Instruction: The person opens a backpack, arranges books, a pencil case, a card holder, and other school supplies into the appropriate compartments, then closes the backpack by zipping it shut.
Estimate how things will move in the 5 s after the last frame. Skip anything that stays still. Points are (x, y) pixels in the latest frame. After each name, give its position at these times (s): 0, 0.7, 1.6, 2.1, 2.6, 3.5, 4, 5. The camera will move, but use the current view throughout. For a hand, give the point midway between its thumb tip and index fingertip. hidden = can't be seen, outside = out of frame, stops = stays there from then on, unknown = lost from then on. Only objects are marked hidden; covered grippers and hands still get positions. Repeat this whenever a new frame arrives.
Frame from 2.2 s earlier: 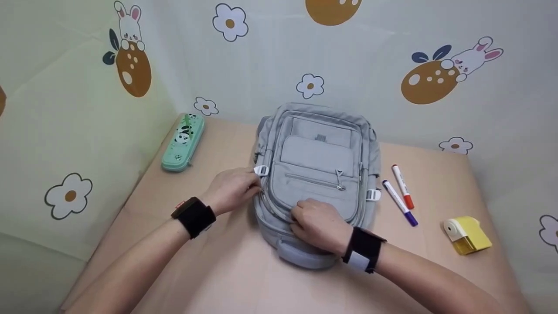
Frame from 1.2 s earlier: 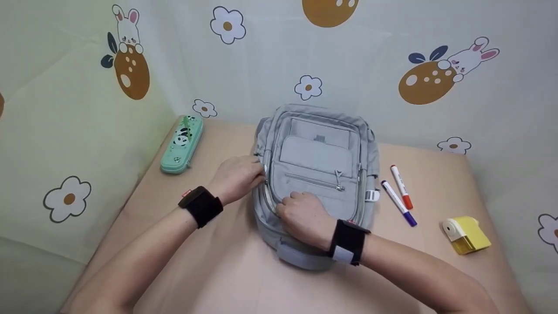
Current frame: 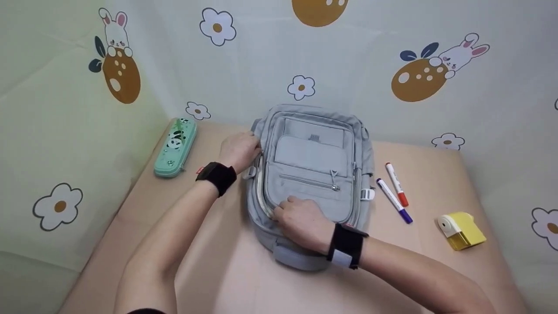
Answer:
left hand: (254, 151) (257, 162) (267, 211) (269, 181) (273, 144) (279, 137) stops
right hand: (273, 223) (322, 235) (334, 234) (342, 205) (348, 173) (351, 151) (351, 150) (367, 155)

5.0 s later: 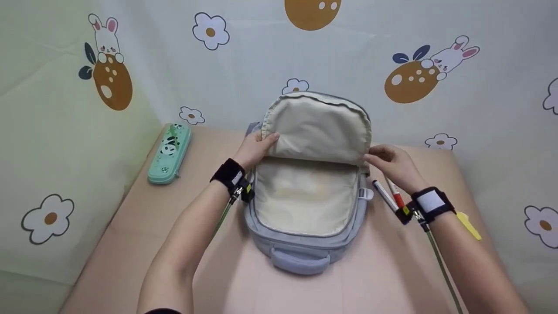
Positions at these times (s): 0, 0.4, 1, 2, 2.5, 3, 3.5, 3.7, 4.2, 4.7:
yellow pencil sharpener: (468, 226) (468, 226) (451, 227) (433, 202) (354, 187) (321, 180) (317, 175) (319, 175) (321, 173) (323, 171)
right hand: (363, 157) (406, 186) (449, 224) (430, 202) (349, 181) (318, 182) (314, 182) (317, 183) (326, 181) (331, 178)

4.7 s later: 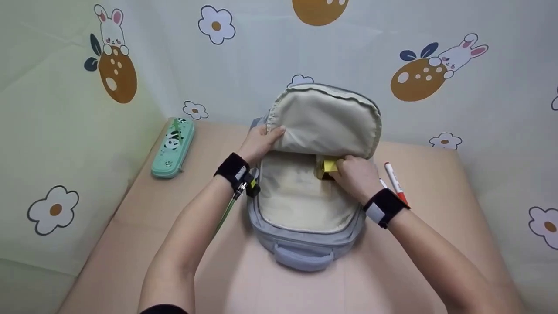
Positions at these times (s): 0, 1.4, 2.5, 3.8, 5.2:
green panda pencil case: (173, 147) (173, 147) (173, 147) (194, 142) (295, 175)
left hand: (280, 134) (277, 132) (188, 147) (184, 163) (277, 193)
right hand: (335, 175) (351, 146) stops

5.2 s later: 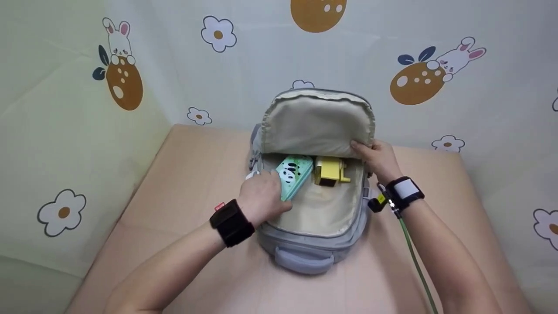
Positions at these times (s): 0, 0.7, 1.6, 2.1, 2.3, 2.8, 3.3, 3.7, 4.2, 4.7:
left hand: (277, 197) (295, 182) (265, 147) (266, 151) (266, 155) (265, 173) (263, 196) (264, 200) (259, 207) (257, 217)
right hand: (349, 148) (349, 148) (349, 151) (355, 155) (360, 159) (363, 175) (358, 198) (357, 213) (352, 224) (347, 230)

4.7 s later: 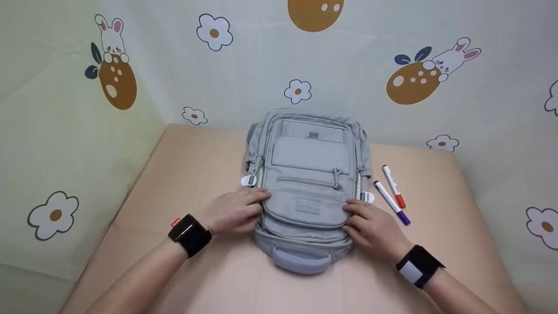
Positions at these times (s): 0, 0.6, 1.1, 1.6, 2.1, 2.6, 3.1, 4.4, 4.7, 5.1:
left hand: (255, 217) (256, 215) (256, 168) (255, 163) (252, 160) (248, 160) (248, 169) (251, 172) (250, 175) (250, 187)
right hand: (345, 230) (340, 228) (331, 220) (291, 196) (267, 186) unknown

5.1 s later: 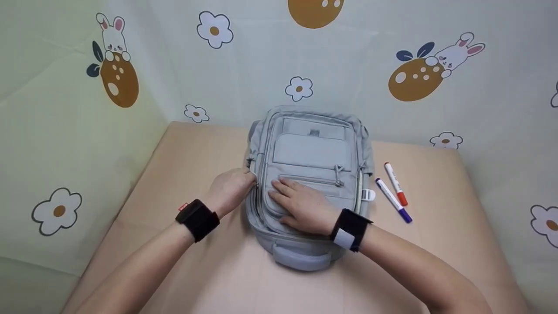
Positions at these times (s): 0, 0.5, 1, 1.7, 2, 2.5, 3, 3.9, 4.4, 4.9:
left hand: (250, 184) (251, 190) (250, 191) (250, 198) (250, 204) (251, 211) (251, 211) (255, 222) (264, 228) (259, 229)
right hand: (271, 209) (272, 209) (291, 221) (296, 214) (295, 210) (297, 213) (318, 220) (324, 217) (324, 218) (335, 218)

